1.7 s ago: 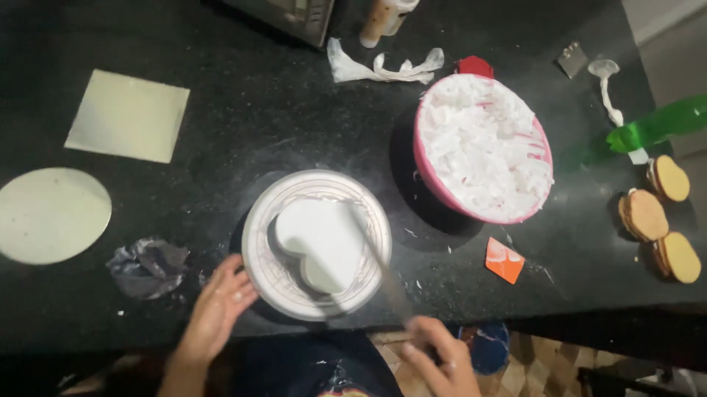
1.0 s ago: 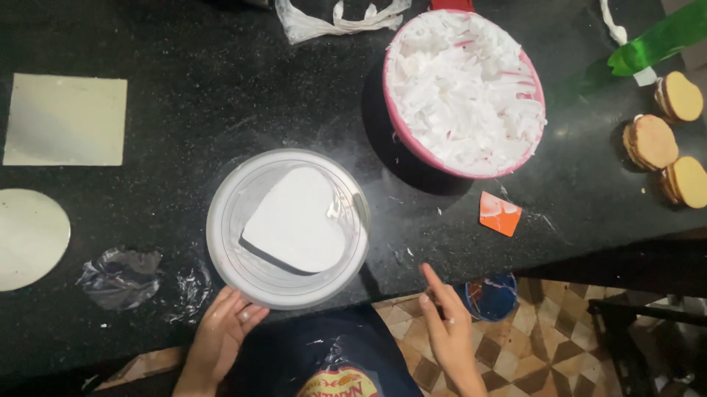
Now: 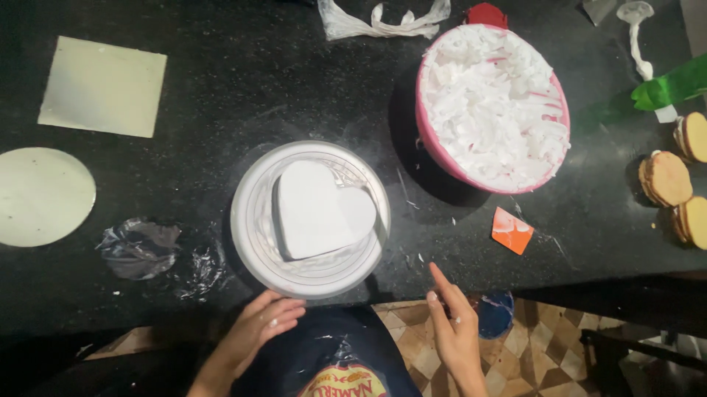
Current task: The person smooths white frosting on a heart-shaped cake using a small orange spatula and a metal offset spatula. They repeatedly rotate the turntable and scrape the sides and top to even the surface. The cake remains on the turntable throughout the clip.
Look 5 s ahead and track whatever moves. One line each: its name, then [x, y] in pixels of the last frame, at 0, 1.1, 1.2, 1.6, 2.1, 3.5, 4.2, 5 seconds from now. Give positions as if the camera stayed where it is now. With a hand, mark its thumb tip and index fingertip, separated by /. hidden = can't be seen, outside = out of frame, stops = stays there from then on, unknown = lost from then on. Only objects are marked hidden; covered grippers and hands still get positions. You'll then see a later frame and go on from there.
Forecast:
metal icing spatula with black handle: [421, 260] [389, 232] [384, 228] [375, 225] [352, 241] [140, 272] [360, 306] [402, 248]
round white cake turntable: [310, 219] [303, 223] [303, 223] [305, 225] [304, 223] [304, 216] [304, 216] [324, 229]
white frosted heart-shaped cake: [318, 212] [311, 216] [311, 216] [312, 219] [312, 217] [314, 206] [314, 206] [325, 225]
crumpled clear plastic sheet: [139, 248] [139, 248] [139, 248] [139, 248] [139, 248] [125, 274] [182, 265] [182, 265]
left hand: [274, 296]/[287, 289] [236, 288]/[252, 275] [235, 287]/[252, 276] [238, 287]/[254, 275] [241, 289]/[256, 276] [113, 299]/[110, 290] [223, 269]/[211, 246] [247, 279]/[262, 267]
right hand: [429, 297]/[434, 266] [402, 264]/[399, 234] [399, 261]/[395, 231] [393, 258]/[385, 227] [380, 279]/[365, 245] [186, 308]/[169, 268] [385, 338]/[376, 304] [415, 289]/[411, 256]

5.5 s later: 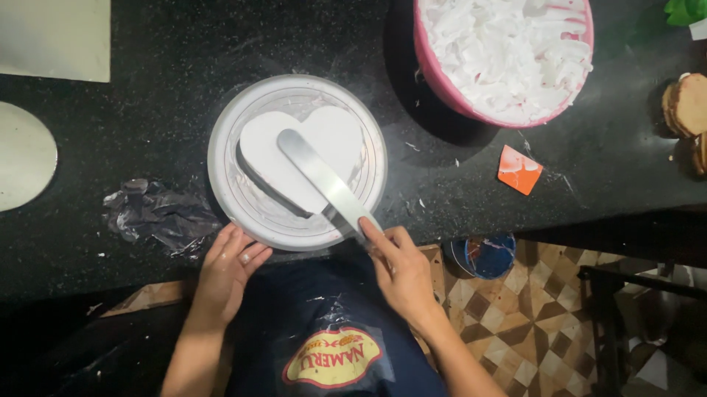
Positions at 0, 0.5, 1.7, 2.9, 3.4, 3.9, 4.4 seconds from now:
metal icing spatula with black handle: [351, 210] [291, 234] [235, 282] [381, 197] [379, 198] [362, 187] [294, 235]
round white cake turntable: [297, 163] [276, 151] [242, 155] [235, 168] [240, 166] [251, 170] [267, 165]
white frosted heart-shaped cake: [303, 156] [281, 144] [250, 144] [241, 152] [246, 154] [252, 160] [271, 157]
crumpled clear plastic sheet: [160, 217] [160, 217] [53, 205] [104, 212] stops
left hand: [234, 230]/[246, 219] [239, 236]/[252, 226] [117, 227]/[109, 204] [181, 215]/[192, 209] [187, 217]/[197, 212] [212, 226]/[203, 206] [213, 207]/[204, 187]
right hand: [375, 255]/[362, 220] [325, 269]/[306, 240] [300, 294]/[280, 265] [380, 216]/[389, 192] [379, 215]/[387, 191] [382, 231]/[379, 203] [336, 271]/[308, 247]

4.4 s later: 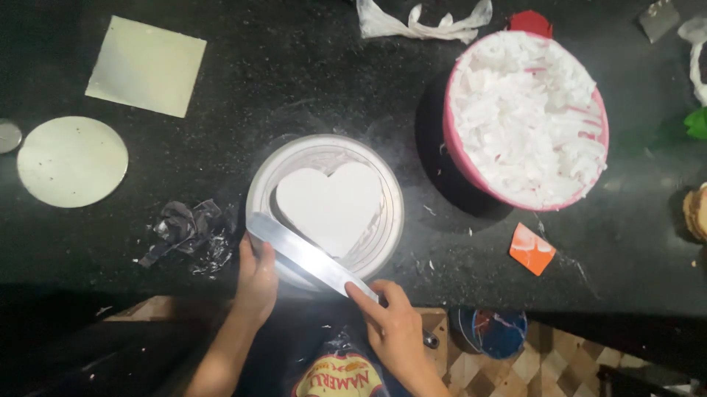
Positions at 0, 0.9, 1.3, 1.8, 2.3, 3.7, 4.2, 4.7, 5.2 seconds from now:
metal icing spatula with black handle: [335, 277] [335, 279] [332, 277] [333, 278] [329, 282] [278, 247] [217, 293] [448, 262] [404, 261]
round white cake turntable: [325, 212] [325, 209] [325, 209] [325, 209] [325, 209] [325, 209] [325, 209] [328, 198] [339, 219]
white frosted heart-shaped cake: [330, 205] [331, 202] [331, 202] [331, 202] [331, 202] [331, 202] [331, 202] [333, 190] [340, 212]
crumpled clear plastic sheet: [181, 229] [181, 229] [181, 229] [181, 229] [181, 229] [153, 259] [105, 251] [196, 207] hidden
left hand: [268, 244]/[261, 227] [266, 247]/[259, 236] [265, 247]/[257, 234] [266, 247]/[258, 233] [257, 245]/[262, 231] [129, 273]/[135, 245] [108, 252]/[83, 238] [238, 192]/[258, 193] [365, 149]/[339, 137]
right hand: [370, 314]/[351, 286] [366, 310]/[349, 285] [365, 309]/[348, 284] [363, 308]/[347, 285] [357, 309]/[343, 287] [322, 291]/[320, 258] [276, 324]/[242, 278] [441, 290]/[456, 261] [405, 293]/[416, 258]

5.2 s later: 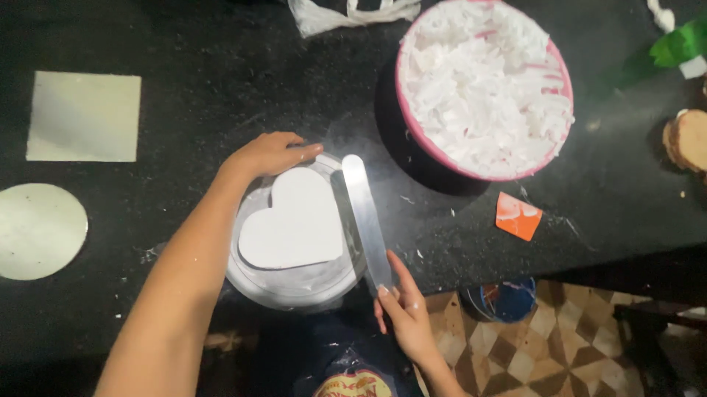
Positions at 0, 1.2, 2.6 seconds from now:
metal icing spatula with black handle: [377, 259] [366, 251] [365, 251]
round white cake turntable: [298, 229] [315, 232] [315, 232]
left hand: [319, 150]/[295, 140] [345, 168]/[318, 159] [345, 168]/[322, 163]

